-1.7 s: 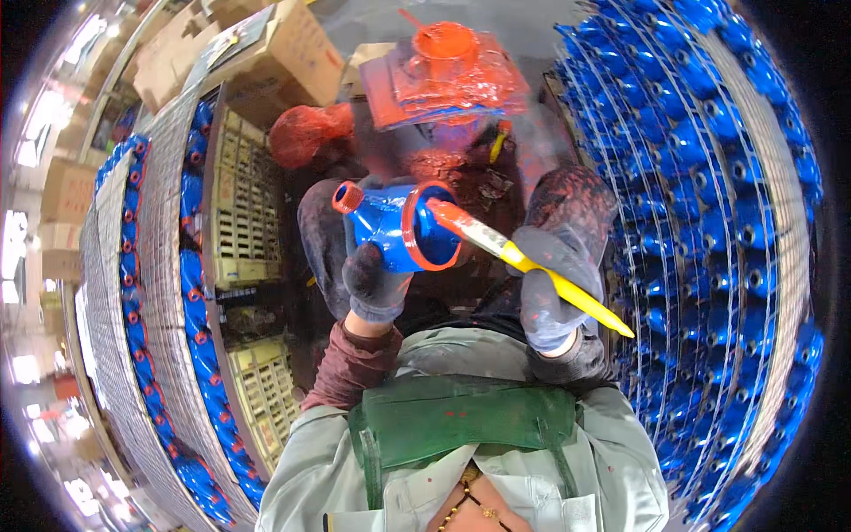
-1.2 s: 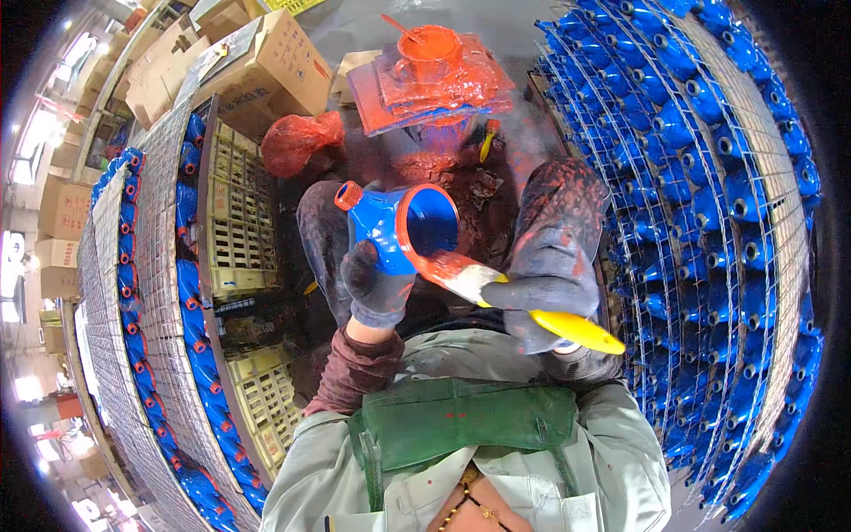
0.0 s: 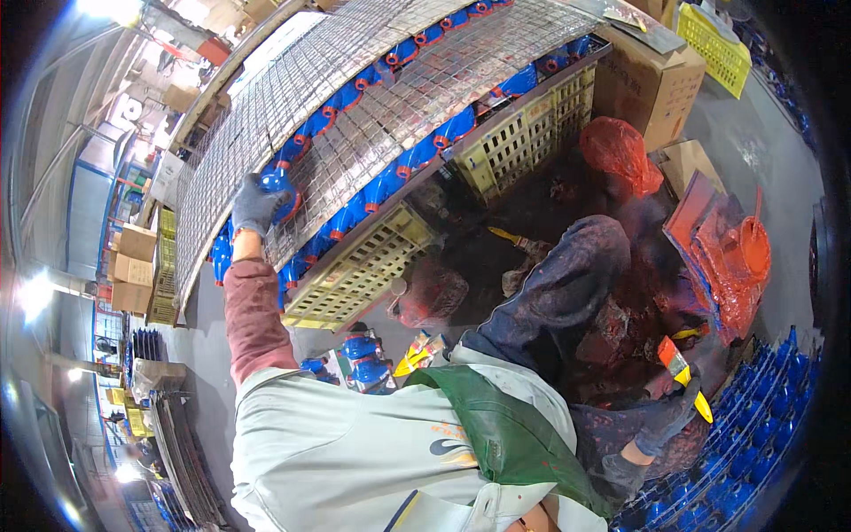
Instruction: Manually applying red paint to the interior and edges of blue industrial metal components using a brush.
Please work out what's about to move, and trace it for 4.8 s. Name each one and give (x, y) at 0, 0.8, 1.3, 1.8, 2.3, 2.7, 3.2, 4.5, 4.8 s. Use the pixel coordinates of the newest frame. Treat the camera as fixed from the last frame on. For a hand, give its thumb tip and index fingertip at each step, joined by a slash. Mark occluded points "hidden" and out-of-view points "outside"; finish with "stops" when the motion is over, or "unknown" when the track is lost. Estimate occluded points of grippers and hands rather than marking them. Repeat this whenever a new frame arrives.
yellow-handled paintbrush: (685, 378) (731, 375) hidden hidden hidden hidden (764, 279) (783, 356) (782, 350)
blue metal valve housing: hidden hidden hidden hidden hidden (735, 229) (682, 155) (735, 285) (738, 290)
left hand: (287, 194)/(258, 178) (576, 251)/(598, 224) (593, 356)/(608, 352) (580, 333)/(585, 329) (741, 369)/(758, 354) (716, 171)/(756, 180) (649, 131)/(682, 132) (709, 325)/(736, 251) (705, 324)/(745, 252)
right hand: (672, 386)/(693, 373) (719, 373)/(734, 355) unknown

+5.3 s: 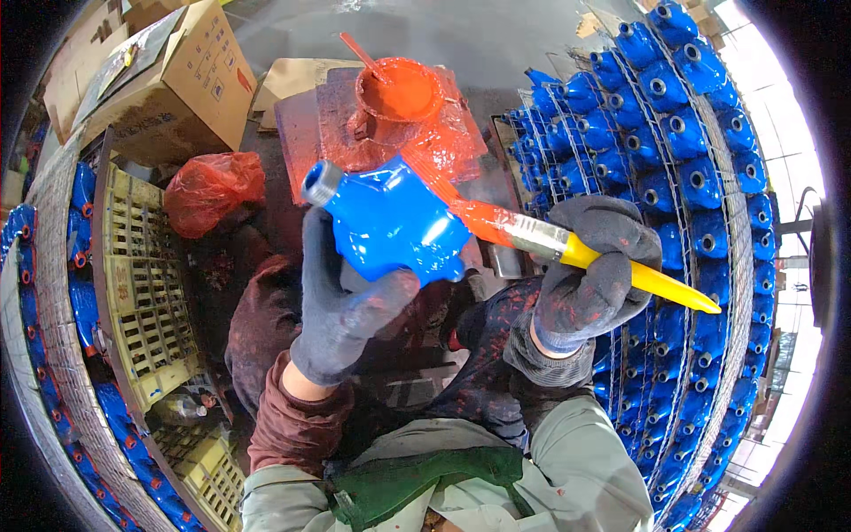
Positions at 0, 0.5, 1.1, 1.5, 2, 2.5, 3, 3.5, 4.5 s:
yellow-handled paintbrush: (580, 254) (573, 238) (530, 173) (523, 188) (520, 162) (513, 176) (473, 153) (506, 163) hidden
blue metal valve housing: (395, 222) (398, 239) (407, 270) (467, 349) (404, 212) (409, 225) (381, 221) (410, 222) (405, 253)
left hand: (406, 280)/(347, 200) (286, 229)/(408, 197) (313, 232)/(478, 271) (376, 284)/(514, 337) (435, 240)/(373, 174) (439, 252)/(379, 181) (345, 224)/(437, 192) (427, 244)/(392, 194) (390, 232)/(435, 221)
right hand: (617, 272)/(590, 229) (601, 247)/(586, 211) (559, 169)/(535, 146) (555, 179)/(521, 148) (527, 151)/(514, 142) (505, 159)/(500, 155) (488, 147)/(454, 141) (514, 144)/(492, 146) (457, 192)/(432, 193)

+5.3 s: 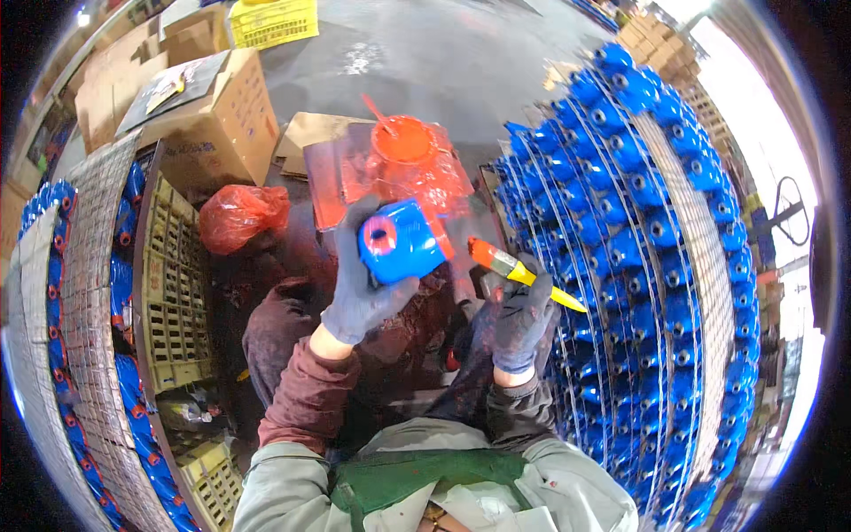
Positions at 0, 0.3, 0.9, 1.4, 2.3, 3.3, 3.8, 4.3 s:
yellow-handled paintbrush: (524, 275) (535, 337) (477, 320) (477, 308) (549, 252) (743, 371) (775, 359) (658, 220)
blue metal valve housing: (403, 241) (418, 339) (324, 349) (115, 494) hidden hidden hidden hidden
blue metal valve housing: hidden hidden hidden hidden hidden (735, 369) (717, 353) (520, 270)
left hand: (417, 283)/(377, 210) (422, 362)/(431, 366) (335, 386)/(290, 314) (123, 492)/(92, 490) (270, 351)/(252, 322) (392, 351)/(395, 327) (527, 327)/(534, 291) (515, 305)/(535, 239)
right hand: (549, 277)/(515, 266) (548, 335)/(541, 318) (487, 313)/(471, 308) (488, 304)/(470, 298) (527, 262)/(536, 213) (729, 377)/(742, 362) (751, 352)/(770, 344) (670, 249)/(635, 195)

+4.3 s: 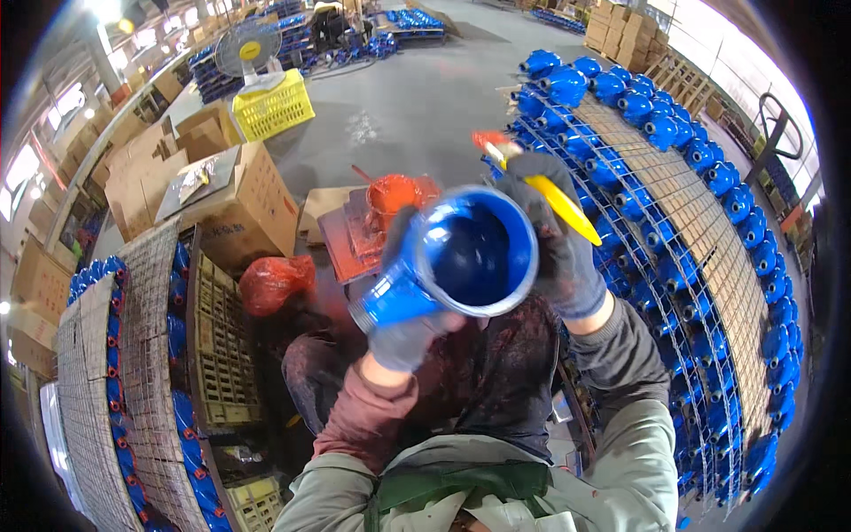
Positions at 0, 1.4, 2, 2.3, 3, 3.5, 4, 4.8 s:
yellow-handled paintbrush: (532, 180) (427, 193) (444, 193) (461, 212) (454, 220) (455, 219) (453, 209) (448, 216)
blue metal valve housing: (455, 259) (276, 243) (352, 238) (391, 251) (397, 247) (391, 253) (379, 256) (422, 303)
left hand: (460, 288)/(459, 233) (239, 271)/(260, 232) (365, 262)/(322, 236) (412, 288)/(361, 235) (418, 286)/(364, 231) (356, 248)/(392, 241) (329, 252)/(401, 237) (376, 268)/(448, 274)
right hand: (540, 195)/(515, 171) (427, 188)/(427, 188) (460, 184)/(445, 186) (478, 204)/(461, 200) (460, 216)/(462, 214) (463, 212)/(459, 213) (466, 202)/(456, 200) (464, 206)/(443, 196)

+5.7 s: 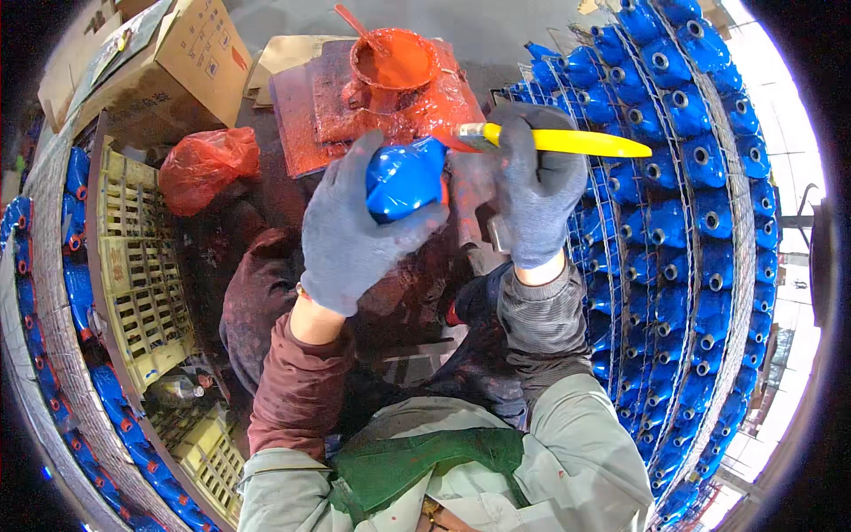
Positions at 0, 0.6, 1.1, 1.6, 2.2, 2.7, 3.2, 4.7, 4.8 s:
yellow-handled paintbrush: (521, 137) (497, 114) (503, 130) (526, 133) (422, 122) (498, 220) (484, 246) (503, 338) (500, 333)
blue metal valve housing: (406, 180) (417, 184) (414, 193) (411, 220) (422, 212) (351, 153) (326, 163) (397, 347) (400, 348)
left hand: (435, 208)/(379, 137) (298, 181)/(426, 154) (430, 223)/(392, 159) (395, 193)/(405, 166) (385, 201)/(446, 176) (301, 154)/(378, 131) (346, 185)/(323, 120) (325, 322)/(362, 272) (325, 317)/(367, 270)
right hand: (503, 121)/(506, 112) (515, 108)/(484, 99) (497, 112)/(485, 112) (539, 115)/(520, 118) (485, 143)/(437, 145) (525, 210)/(484, 210) (503, 235)/(476, 239) (503, 344)/(495, 319) (496, 339)/(490, 316)

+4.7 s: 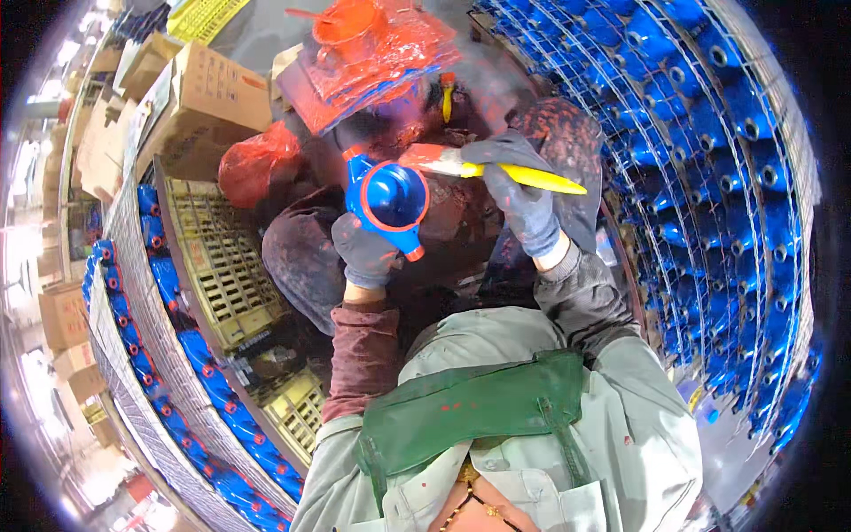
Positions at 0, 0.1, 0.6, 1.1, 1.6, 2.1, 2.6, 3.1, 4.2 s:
yellow-handled paintbrush: (487, 169) (482, 166) (487, 149) (480, 184) (485, 174) (482, 175) (482, 157) (724, 50) hidden
blue metal valve housing: (386, 202) (390, 204) (390, 205) (359, 196) (181, 411) (210, 460) (200, 475) hidden hidden
left hand: (349, 220)/(378, 177) (349, 217)/(382, 175) (349, 213)/(388, 174) (332, 216)/(353, 178) (206, 407)/(181, 395) (214, 450)/(191, 461) (217, 333)/(196, 329) (608, 496)/(675, 462) (498, 222)/(500, 200)
right hand: (487, 173)/(472, 154) (480, 172)/(463, 151) (480, 147)/(469, 141) (488, 172)/(474, 171) (485, 168)/(468, 167) (482, 176)/(473, 165) (484, 148)/(475, 143) (700, 66)/outside unknown

